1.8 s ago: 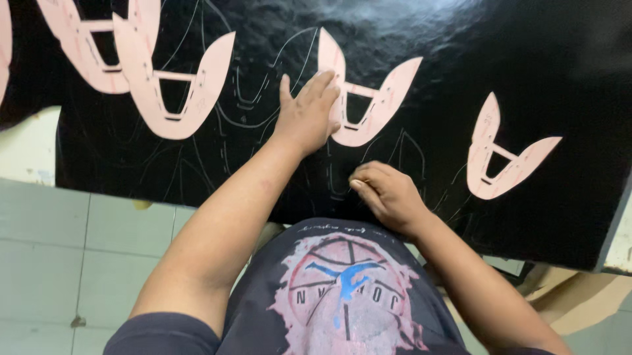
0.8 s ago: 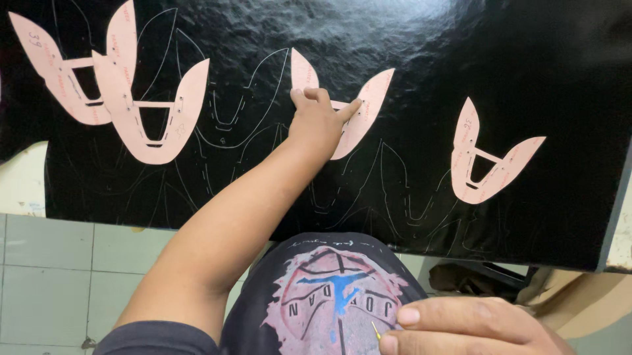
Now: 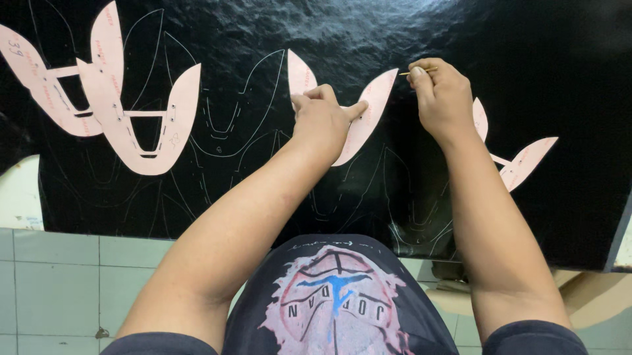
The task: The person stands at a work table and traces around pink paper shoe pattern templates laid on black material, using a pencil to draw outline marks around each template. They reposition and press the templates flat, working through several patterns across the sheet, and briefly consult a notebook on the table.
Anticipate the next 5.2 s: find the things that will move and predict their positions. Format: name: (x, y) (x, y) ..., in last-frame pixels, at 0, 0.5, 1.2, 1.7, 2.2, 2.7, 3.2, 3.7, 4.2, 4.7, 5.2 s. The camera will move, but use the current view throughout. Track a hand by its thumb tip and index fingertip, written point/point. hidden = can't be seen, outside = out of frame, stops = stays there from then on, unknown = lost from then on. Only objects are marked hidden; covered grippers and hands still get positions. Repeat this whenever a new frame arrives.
thin gold marking pen: (415, 72) (390, 102) (373, 145) (331, 241) (222, 314) outside hidden hidden hidden hidden hidden
left hand: (334, 122)/(367, 101) (328, 131)/(365, 102) (332, 131)/(364, 108) (284, 176)/(288, 150) (204, 318)/(195, 315) (186, 337)/(186, 348) (162, 328)/(163, 335) unknown
right hand: (412, 60)/(408, 56) (390, 86)/(388, 85) (378, 134)/(377, 133) (343, 241)/(332, 235) (241, 323)/(240, 314) outside outside outside outside outside outside

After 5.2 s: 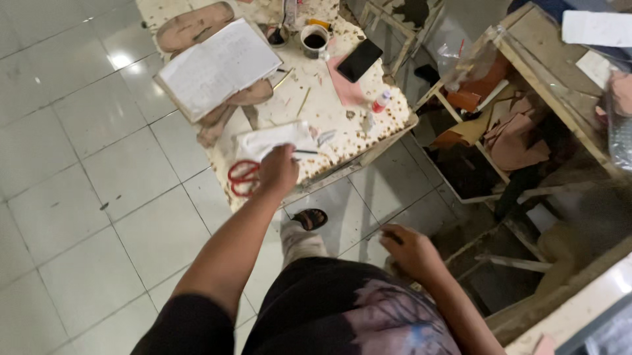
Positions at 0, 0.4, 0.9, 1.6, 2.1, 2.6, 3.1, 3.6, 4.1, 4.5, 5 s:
thin gold marking pen: (282, 79) (285, 77) (288, 76) (378, 188) outside outside outside outside outside outside outside
left hand: (297, 154)/(298, 143) (300, 75)/(299, 78) (298, 85)/(295, 84) (365, 199)/(368, 200) outside outside outside outside outside outside outside
right hand: (384, 239)/(386, 228) (403, 234)/(408, 231) (389, 258)/(394, 257) (385, 249)/(385, 241) outside outside outside outside outside outside outside

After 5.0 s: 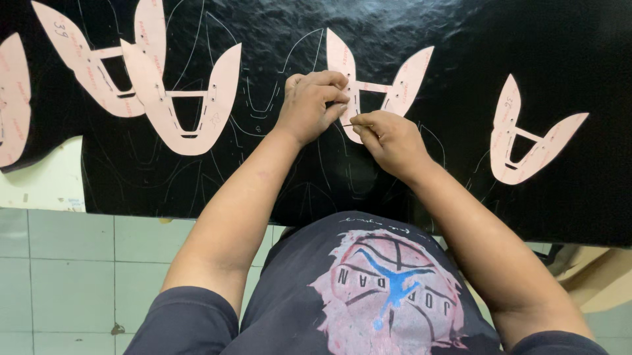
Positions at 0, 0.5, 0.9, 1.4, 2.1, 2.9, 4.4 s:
thin gold marking pen: (353, 125) (385, 143) (404, 129) (413, 96) (396, 97) (384, 118) (361, 119)
left hand: (345, 111)/(344, 105) (350, 129)/(345, 106) (353, 129)/(348, 101) (358, 135)/(351, 99) (360, 138)/(352, 96) (361, 137)/(351, 94) (362, 133)/(354, 86)
right hand: (356, 131)/(353, 123) (385, 147)/(385, 142) (403, 131)/(403, 125) (412, 94)/(411, 88) (402, 100)/(403, 94) (389, 120)/(389, 115) (365, 118)/(362, 110)

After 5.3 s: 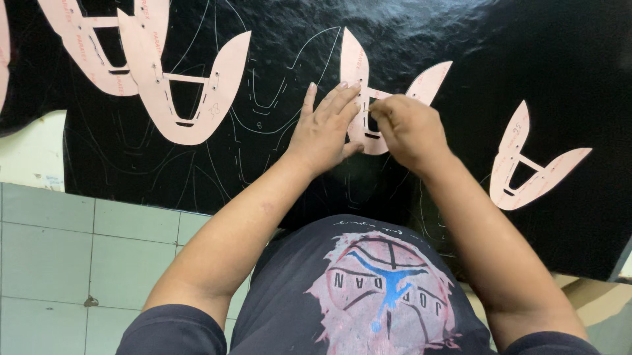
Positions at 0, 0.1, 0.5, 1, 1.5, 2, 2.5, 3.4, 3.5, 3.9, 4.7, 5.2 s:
pink U-shaped paper shoe template: (377, 94) (377, 94) (377, 94) (377, 94) (377, 94) (377, 94) (377, 94) (377, 94) (377, 94) (384, 94) (368, 151) (336, 159)
thin gold marking pen: (375, 102) (376, 98) (376, 93) (379, 76) (425, 71) (427, 91) (421, 106) (460, 113) (458, 112) (457, 96) (446, 136) (391, 166)
left hand: (369, 145)/(367, 95) (368, 146)/(365, 97) (367, 146)/(362, 102) (367, 144)/(364, 97) (366, 137)/(370, 96) (372, 123)/(400, 89) (370, 124)/(399, 90) (370, 142)/(374, 90) (370, 141)/(373, 91) (370, 142)/(375, 92) (352, 195)/(351, 176) (340, 196)/(330, 151)
right hand: (371, 109)/(371, 104) (374, 97)/(373, 91) (371, 88)/(369, 81) (372, 67)/(371, 62) (421, 60)/(421, 55) (432, 85)/(432, 80) (426, 106)/(425, 101) (457, 95)/(447, 83) (454, 95)/(445, 83) (438, 85)/(439, 74) (423, 137)/(442, 118) (379, 176)/(383, 149)

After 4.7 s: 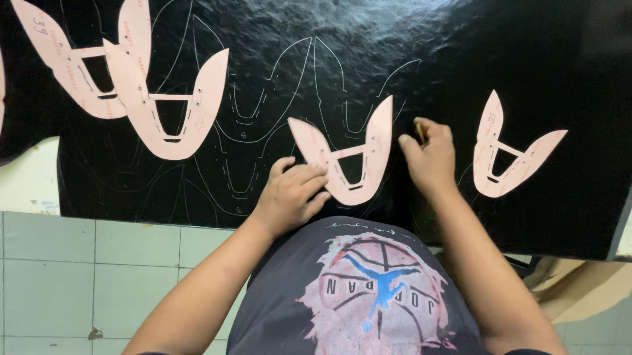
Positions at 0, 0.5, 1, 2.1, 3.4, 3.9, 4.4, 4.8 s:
pink U-shaped paper shoe template: (349, 152) (320, 163) (277, 131) stops
smaller pink notched paper shoe template: (510, 149) (510, 149) (510, 149) (510, 149) (509, 154) (512, 167) (505, 174) (499, 171)
thin gold marking pen: (421, 131) (372, 164) (399, 136) (378, 157) (553, 178) hidden hidden hidden
left hand: (333, 194)/(331, 175) (323, 197)/(309, 154) (309, 185)/(272, 127) (308, 179)/(266, 126) (310, 185)/(274, 135) (419, 241)/(418, 210) (420, 231)/(420, 211) (437, 212)/(433, 195)
right hand: (399, 133)/(416, 114) (361, 174)/(363, 149) (406, 114)/(381, 126) (360, 150)/(365, 147) (527, 157)/(564, 168) (538, 162)/(562, 153) (530, 164)/(562, 146) (527, 162)/(558, 146)

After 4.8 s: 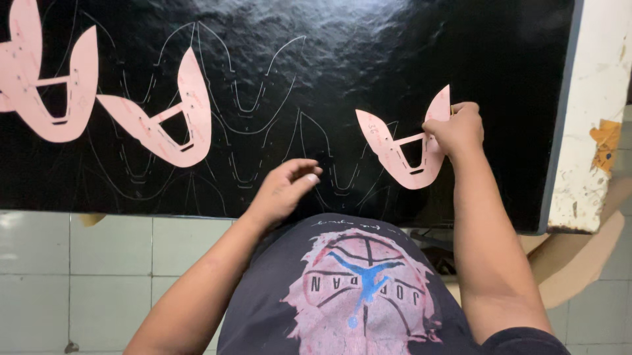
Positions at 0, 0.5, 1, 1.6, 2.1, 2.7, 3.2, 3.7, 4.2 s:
smaller pink notched paper shoe template: (409, 139) (400, 89) (360, 109) (352, 87) stops
left hand: (317, 174)/(321, 160) (368, 158)/(368, 122) (326, 111)/(329, 94) (321, 97)/(313, 52) stops
right hand: (426, 126)/(456, 107) (395, 125)/(394, 116) (404, 96)/(404, 94) (388, 68)/(401, 48) (389, 71)/(405, 41) (393, 85)/(408, 42) stops

